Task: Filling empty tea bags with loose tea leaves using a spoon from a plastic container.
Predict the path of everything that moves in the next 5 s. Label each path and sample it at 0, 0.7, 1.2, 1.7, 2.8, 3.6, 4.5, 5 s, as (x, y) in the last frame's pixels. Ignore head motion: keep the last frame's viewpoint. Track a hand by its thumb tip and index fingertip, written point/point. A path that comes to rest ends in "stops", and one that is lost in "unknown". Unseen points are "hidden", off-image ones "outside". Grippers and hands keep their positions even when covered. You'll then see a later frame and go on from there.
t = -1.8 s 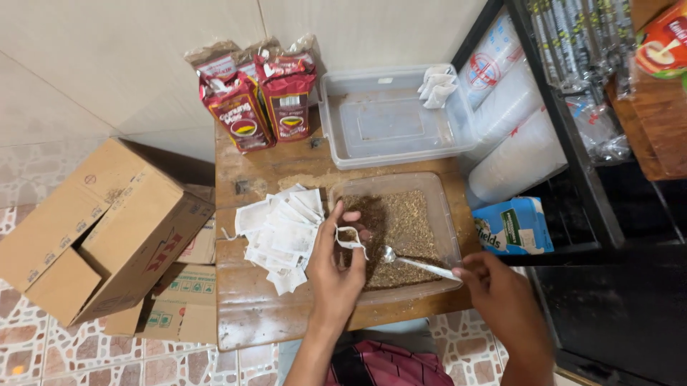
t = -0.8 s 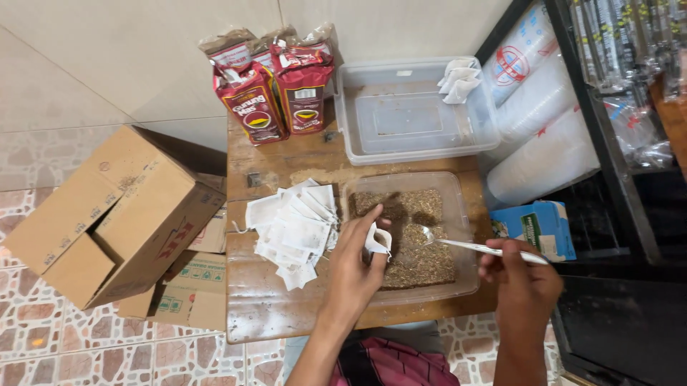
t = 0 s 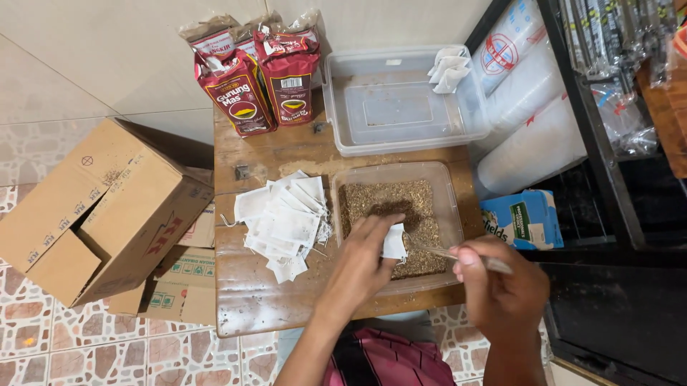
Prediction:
metal spoon: (451, 255) (459, 256) (482, 240) (426, 252) (427, 274) (419, 257) (467, 262) (462, 283)
white drawstring tea bag: (394, 242) (388, 240) (370, 239) (361, 238) (377, 243) (349, 235) (387, 243) (384, 245)
left hand: (389, 258)/(402, 215) (386, 255)/(397, 213) (387, 237)/(379, 209) (380, 227)/(378, 204) (375, 247)/(383, 225) (372, 223)/(361, 212) (384, 253)/(395, 223) (384, 253)/(395, 221)
right hand: (464, 252)/(454, 255) (489, 259)/(474, 261) (514, 237)/(500, 243) (443, 252)/(429, 251) (448, 284)/(427, 280) (437, 254)/(424, 256) (501, 266)/(481, 273) (496, 313)/(478, 300)

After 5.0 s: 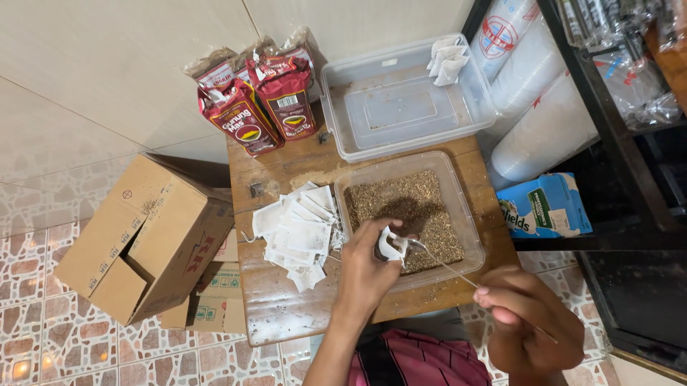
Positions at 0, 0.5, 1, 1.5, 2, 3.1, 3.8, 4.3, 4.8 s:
metal spoon: (464, 279) (461, 269) (418, 255) (475, 248) (470, 255) (473, 258) (478, 268) (484, 259) (463, 261)
white drawstring tea bag: (392, 246) (379, 242) (353, 236) (360, 237) (389, 245) (398, 261) (407, 270) (408, 252) (400, 251)
left hand: (393, 253)/(400, 221) (388, 244)/(385, 223) (374, 229)/(360, 215) (382, 231)/(369, 215) (385, 257)/(391, 226) (393, 266)/(401, 237) (399, 267)/(402, 256) (397, 247)/(398, 242) (390, 243)/(391, 240)
right hand: (499, 307)/(483, 294) (498, 305)/(487, 295) (433, 252)/(421, 252) (503, 236)/(493, 242) (504, 253)/(490, 256) (511, 268)/(495, 262) (512, 281)/(496, 275) (511, 268)/(495, 265) (486, 261)/(469, 269)

